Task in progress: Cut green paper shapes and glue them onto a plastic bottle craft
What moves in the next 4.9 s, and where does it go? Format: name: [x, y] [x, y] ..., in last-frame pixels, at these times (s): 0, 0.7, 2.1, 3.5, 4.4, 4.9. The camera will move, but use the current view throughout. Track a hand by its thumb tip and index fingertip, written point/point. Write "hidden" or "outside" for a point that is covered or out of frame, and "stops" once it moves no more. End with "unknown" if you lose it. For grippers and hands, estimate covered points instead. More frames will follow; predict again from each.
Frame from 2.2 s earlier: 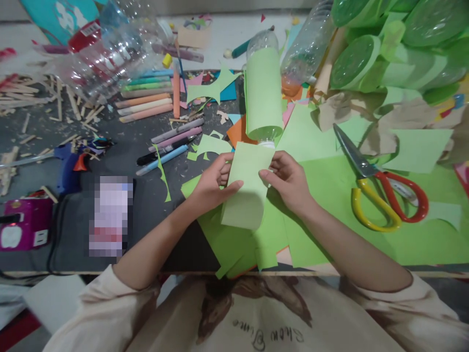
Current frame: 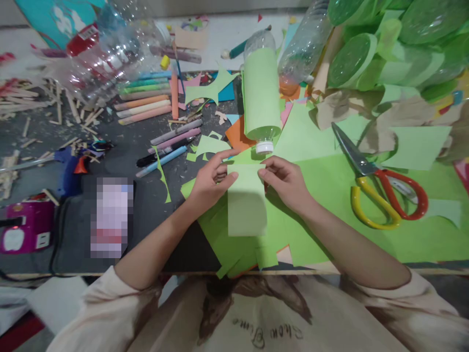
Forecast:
light green paper strip: [247, 199] [247, 199] [246, 201] [248, 156] [253, 148] [251, 149]
left hand: [239, 174]/[242, 157] [239, 174]/[244, 170] [240, 174]/[244, 171] [215, 148]/[202, 150] [214, 155]/[219, 142] [211, 157]/[213, 137]
right hand: [253, 171]/[260, 176] [254, 172]/[261, 177] [254, 170]/[261, 178] [279, 154]/[291, 169] [283, 148]/[301, 163] [280, 147]/[297, 160]

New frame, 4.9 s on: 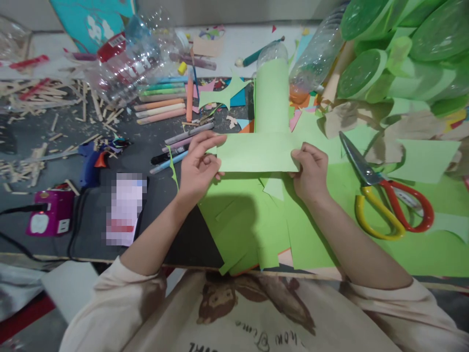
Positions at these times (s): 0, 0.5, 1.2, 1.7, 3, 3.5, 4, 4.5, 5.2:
light green paper strip: [259, 153] [261, 153] [271, 159] [274, 193] [255, 175] [254, 170] [252, 171] [252, 171] [256, 195]
left hand: [222, 159]/[225, 140] [223, 160]/[214, 137] [238, 172]/[241, 163] [236, 179]/[244, 182] [265, 219]/[276, 199] [264, 220]/[279, 201] [263, 218]/[280, 201] [263, 217]/[279, 201] [262, 215]/[275, 198]
right hand: [287, 152]/[303, 166] [290, 151]/[308, 166] [303, 141]/[307, 152] [280, 165]/[287, 174] [255, 153]/[259, 162] [256, 150]/[254, 152] [258, 150]/[255, 153] [257, 149]/[254, 153] [197, 147]/[185, 148]

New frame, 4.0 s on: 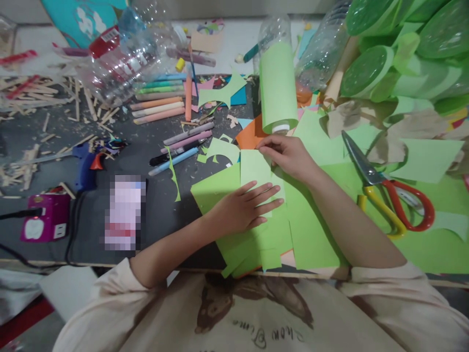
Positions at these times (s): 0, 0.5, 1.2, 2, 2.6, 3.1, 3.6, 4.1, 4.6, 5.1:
light green paper strip: [255, 172] [255, 172] [259, 198] [256, 177] [256, 184] stops
black pen: [167, 156] [167, 156] [167, 156] [212, 149] [380, 171] [311, 187] [314, 177] stops
left hand: [266, 219]/[282, 201] [265, 218]/[282, 201] [264, 216]/[277, 198] [266, 212]/[279, 194] [269, 218]/[284, 199] [254, 212]/[264, 212] [253, 219]/[268, 214] [256, 224]/[267, 217] [258, 230]/[272, 218] [251, 212]/[264, 212]
right hand: [260, 150]/[256, 153] [259, 149]/[256, 153] [197, 148]/[185, 148] [221, 149]/[212, 149] [356, 185]/[344, 186] [267, 175]/[253, 176] [292, 157]/[271, 142] [298, 154]/[276, 138] [297, 153]/[276, 143] [296, 154]/[277, 144]

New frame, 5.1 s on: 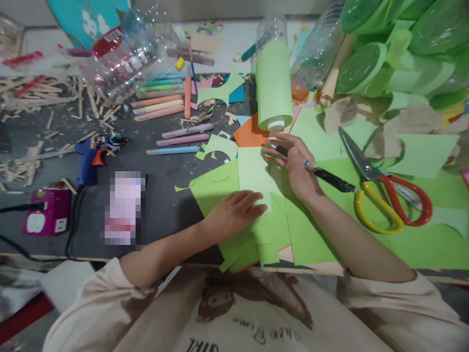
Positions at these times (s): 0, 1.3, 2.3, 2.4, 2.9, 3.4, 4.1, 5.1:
black pen: [310, 167] [316, 165] [286, 190] [285, 190] [281, 190] [282, 189] [297, 175] [304, 171]
left hand: [249, 208]/[262, 208] [249, 208]/[265, 198] [247, 209]/[264, 200] [247, 208]/[264, 201] [247, 210]/[263, 202] [252, 222]/[262, 217] [257, 226]/[265, 217] [240, 188]/[242, 160]
right hand: [291, 148]/[273, 139] [287, 142]/[277, 146] [254, 182]/[243, 172] [254, 182]/[243, 172] [251, 181]/[241, 176] [252, 179]/[241, 177] [266, 160]/[259, 158] [275, 153]/[271, 149]

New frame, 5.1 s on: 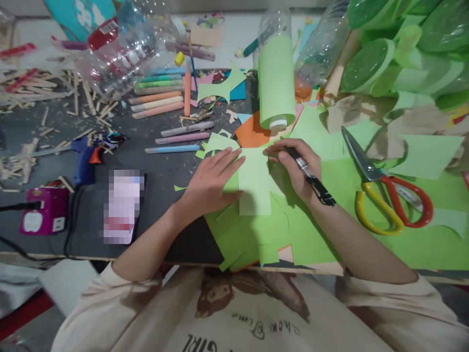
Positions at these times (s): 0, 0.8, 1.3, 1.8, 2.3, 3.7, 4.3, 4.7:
black pen: [306, 172] [312, 175] [316, 172] [315, 173] [313, 175] [284, 190] [286, 188] [281, 191]
left hand: [241, 188]/[242, 159] [243, 197]/[242, 164] [247, 198]/[242, 161] [245, 199]/[242, 161] [245, 199]/[241, 161] [243, 197]/[242, 161] stops
right hand: [277, 152]/[273, 148] [289, 160]/[277, 149] [308, 146]/[289, 138] [302, 154]/[289, 141] [301, 158]/[286, 141] [247, 185]/[246, 188] stops

